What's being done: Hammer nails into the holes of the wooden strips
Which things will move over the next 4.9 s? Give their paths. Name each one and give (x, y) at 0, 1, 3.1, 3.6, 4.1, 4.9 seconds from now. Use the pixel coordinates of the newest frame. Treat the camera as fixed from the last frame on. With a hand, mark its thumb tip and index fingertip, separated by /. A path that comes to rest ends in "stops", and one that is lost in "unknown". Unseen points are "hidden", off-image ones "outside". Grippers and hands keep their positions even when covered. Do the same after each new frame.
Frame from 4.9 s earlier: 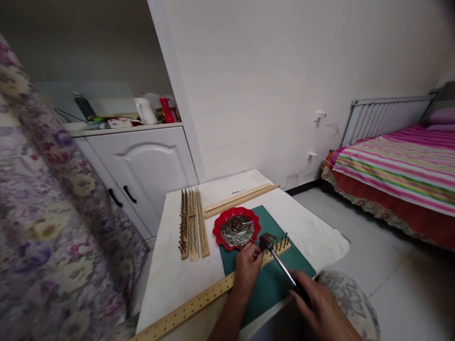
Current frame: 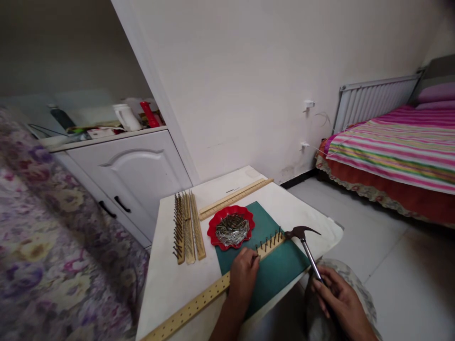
claw hammer: (312, 262) (284, 269) hidden hidden hidden (312, 264)
metal nail: hidden hidden hidden (233, 241) (243, 248) (251, 253)
left hand: (256, 257)/(259, 262) (258, 255)/(260, 261) (226, 221)/(228, 223) (237, 243)/(234, 243) (242, 248)/(245, 249) (247, 257)/(251, 261)
right hand: (314, 280)/(312, 271) (297, 297)/(286, 272) unknown

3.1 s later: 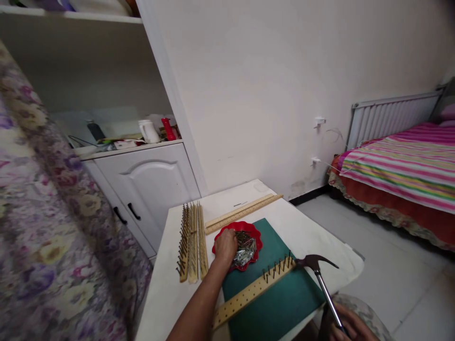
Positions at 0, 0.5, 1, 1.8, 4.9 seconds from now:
metal nail: hidden (240, 262) (251, 271) (259, 277) hidden
left hand: (234, 237)/(236, 239) (245, 265)/(242, 264) (250, 271)/(252, 272) (254, 282)/(258, 287) (239, 247)/(243, 249)

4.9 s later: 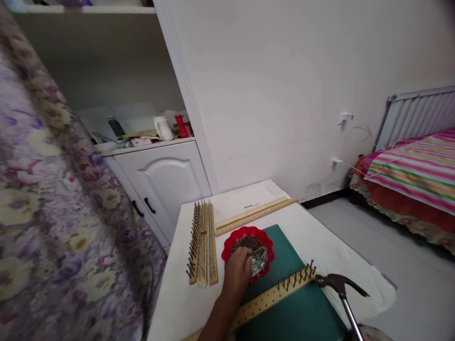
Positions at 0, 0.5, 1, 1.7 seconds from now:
metal nail: hidden hidden (257, 271) (278, 293)
left hand: (250, 256)/(254, 258) (248, 245)/(250, 246) (251, 271)/(254, 275) (270, 297)/(276, 304)

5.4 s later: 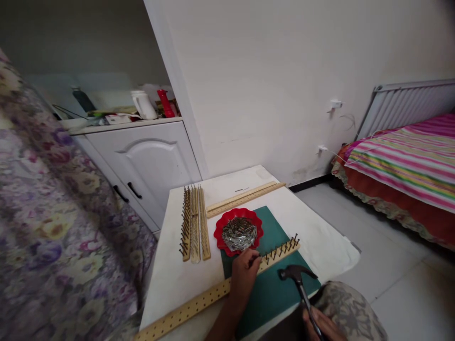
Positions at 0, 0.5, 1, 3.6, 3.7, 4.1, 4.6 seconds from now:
claw hammer: hidden hidden (289, 284) hidden hidden (307, 296) (306, 296)
metal nail: hidden hidden hidden hidden hidden (251, 255) (257, 268)
left hand: (260, 258)/(261, 261) (260, 258)/(263, 261) (261, 260)/(264, 262) (232, 227)/(233, 227) (234, 232)/(236, 232) (245, 263)/(248, 264) (250, 273)/(256, 276)

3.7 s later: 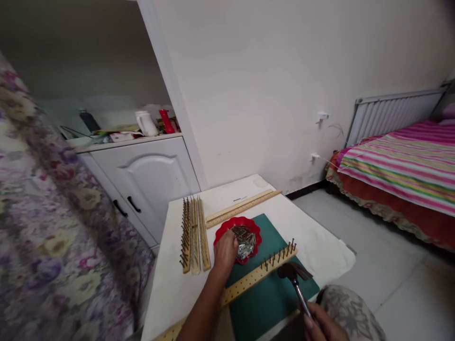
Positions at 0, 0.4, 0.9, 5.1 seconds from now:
metal nail: hidden (251, 262) (257, 275) (253, 271)
left hand: (234, 240)/(236, 240) (245, 271)/(248, 271) (250, 281)/(257, 284) (248, 272)/(253, 277)

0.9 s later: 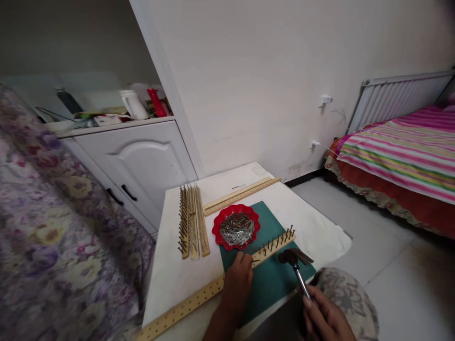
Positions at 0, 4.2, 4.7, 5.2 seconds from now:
claw hammer: (301, 282) hidden hidden (282, 274)
left hand: (248, 265)/(254, 268) (246, 257)/(250, 262) (251, 255)/(256, 259) (253, 254)/(255, 256)

